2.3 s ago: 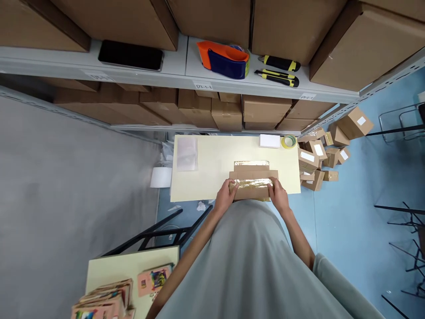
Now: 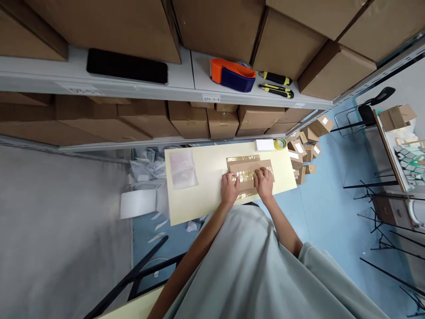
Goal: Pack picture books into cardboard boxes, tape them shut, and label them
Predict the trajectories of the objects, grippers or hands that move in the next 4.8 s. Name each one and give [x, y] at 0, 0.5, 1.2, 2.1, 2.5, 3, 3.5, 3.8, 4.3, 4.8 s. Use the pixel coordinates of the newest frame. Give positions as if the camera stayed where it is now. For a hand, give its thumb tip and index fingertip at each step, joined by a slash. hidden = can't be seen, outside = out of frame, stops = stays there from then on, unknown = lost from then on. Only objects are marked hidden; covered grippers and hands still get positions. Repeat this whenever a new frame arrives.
orange and blue tape dispenser: [233, 75] [233, 75] [228, 73] [260, 175] [260, 182] [260, 185] [264, 193] [265, 195] [281, 184] [277, 192]
left hand: [238, 177]/[236, 176] [237, 175]/[235, 174] [241, 115]/[241, 109] [249, 176]/[247, 173] [245, 182]/[244, 180] [244, 183]/[244, 183] [246, 192]/[246, 195] [241, 194]/[241, 197] [239, 187]/[233, 174] [257, 201]/[252, 192]
right hand: [256, 174]/[254, 171] [254, 172]/[253, 172] [227, 85]/[234, 78] [260, 186]/[265, 183] [262, 193]/[267, 190] [262, 196]/[268, 194] [267, 204]/[272, 201] [269, 205]/[274, 199] [286, 197]/[295, 192] [283, 207]/[290, 200]

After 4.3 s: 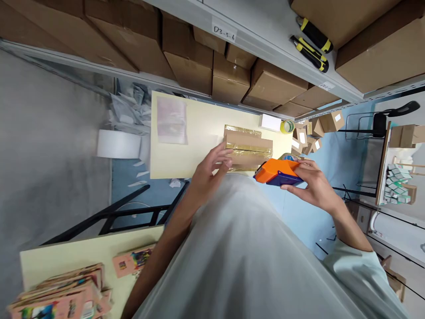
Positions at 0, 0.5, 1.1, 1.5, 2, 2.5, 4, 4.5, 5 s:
orange and blue tape dispenser: [279, 172] [273, 179] [275, 186] [274, 190] [279, 193] [253, 154] [250, 152] [251, 153] [273, 156]
left hand: [232, 162]/[228, 145] [250, 185]/[246, 172] [252, 184]/[250, 181] [248, 187]/[249, 191] [234, 182]/[229, 184] [222, 151]/[218, 152] [239, 163]/[228, 140] [244, 164]/[233, 140] [242, 164]/[235, 141]
right hand: [281, 188]/[291, 184] [276, 197]/[284, 191] [280, 205]/[290, 199] [279, 209]/[289, 204] [280, 204]/[285, 200] [254, 162]/[267, 161] [248, 159]/[254, 157] [249, 160]/[255, 156] [274, 161]/[278, 161]

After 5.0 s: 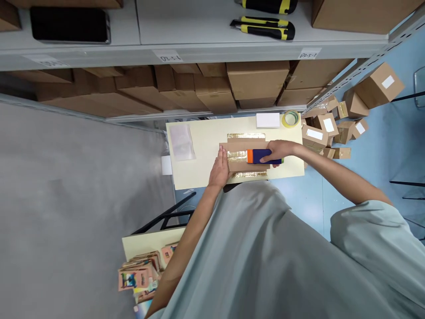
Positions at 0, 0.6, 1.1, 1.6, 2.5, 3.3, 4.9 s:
orange and blue tape dispenser: [264, 157] [292, 152] [296, 153] [291, 152] [239, 105] [186, 16] [186, 12]
left hand: [237, 169]/[225, 148] [240, 170]/[225, 147] [240, 170]/[226, 147] [241, 170]/[226, 147] [225, 112]/[218, 88] [173, 37]/outside [233, 154]/[227, 148]
right hand: [258, 165]/[268, 162] [287, 161]/[298, 159] [295, 162]/[303, 161] [291, 158]/[295, 156] [242, 121]/[246, 112] [188, 21]/outside [265, 150]/[273, 140]

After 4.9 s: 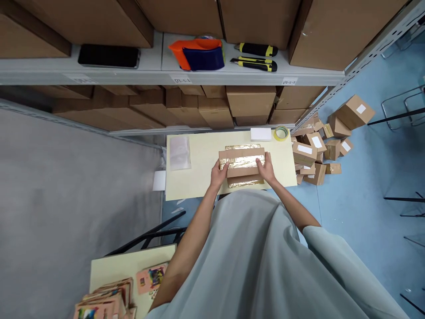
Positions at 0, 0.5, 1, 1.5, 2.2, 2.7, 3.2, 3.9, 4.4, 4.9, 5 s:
left hand: [228, 161]/[223, 158] [240, 166]/[236, 152] [232, 168]/[224, 156] [224, 157]/[224, 155] [238, 170]/[234, 157] [233, 161]/[220, 159] unknown
right hand: [257, 158]/[266, 151] [250, 163]/[251, 149] [255, 163]/[260, 151] [261, 153]/[262, 149] [251, 165]/[253, 153] [259, 157]/[265, 152] [263, 159]/[262, 155] [261, 174]/[261, 172] [260, 158]/[262, 154] [268, 168]/[261, 165] [269, 169]/[263, 164]

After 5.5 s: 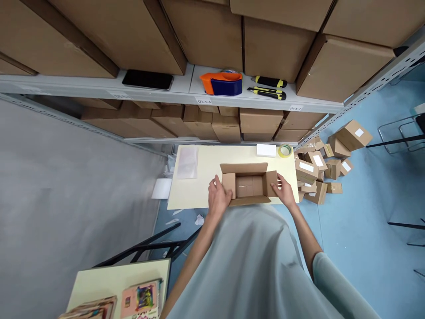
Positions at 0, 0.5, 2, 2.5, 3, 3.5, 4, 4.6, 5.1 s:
brown cardboard box: [247, 183] [245, 184] [219, 161] [230, 169] stops
picture book in white wrap: [188, 162] [188, 162] [188, 162] [185, 162] [175, 166] [218, 179] [247, 174] [236, 165] [235, 176]
left hand: [230, 190]/[216, 174] [216, 193]/[206, 177] [207, 174]/[205, 167] [178, 169]/[179, 166] [168, 166]/[172, 165] [207, 182]/[211, 180] [231, 175]/[229, 179] [231, 192]/[235, 188] [231, 195]/[236, 191]
right hand: [272, 183]/[274, 173] [270, 187]/[271, 183] [251, 167]/[258, 163] [188, 165]/[190, 167] [174, 161]/[179, 167] [227, 180]/[229, 178] [256, 176]/[256, 174] [249, 168]/[245, 167] [246, 173]/[243, 173]

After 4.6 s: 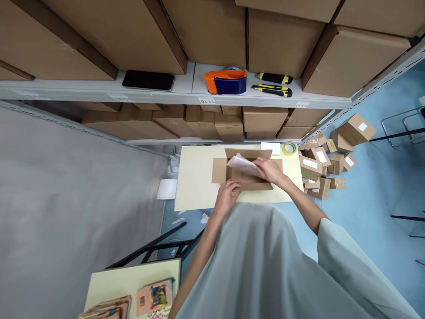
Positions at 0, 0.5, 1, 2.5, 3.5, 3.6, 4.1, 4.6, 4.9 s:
brown cardboard box: [247, 171] [247, 171] [247, 171] [251, 173] [249, 179] stops
picture book in white wrap: [244, 166] [242, 176] [248, 173] [248, 173] hidden hidden hidden hidden hidden
left hand: [239, 192]/[242, 188] [238, 195]/[243, 191] [236, 189]/[233, 183] [233, 175]/[223, 150] [229, 178]/[228, 175] stops
right hand: [256, 167]/[251, 166] [251, 172]/[249, 172] [273, 171]/[273, 162] [265, 171]/[269, 152] [267, 175]/[268, 173] [267, 177]/[267, 175] stops

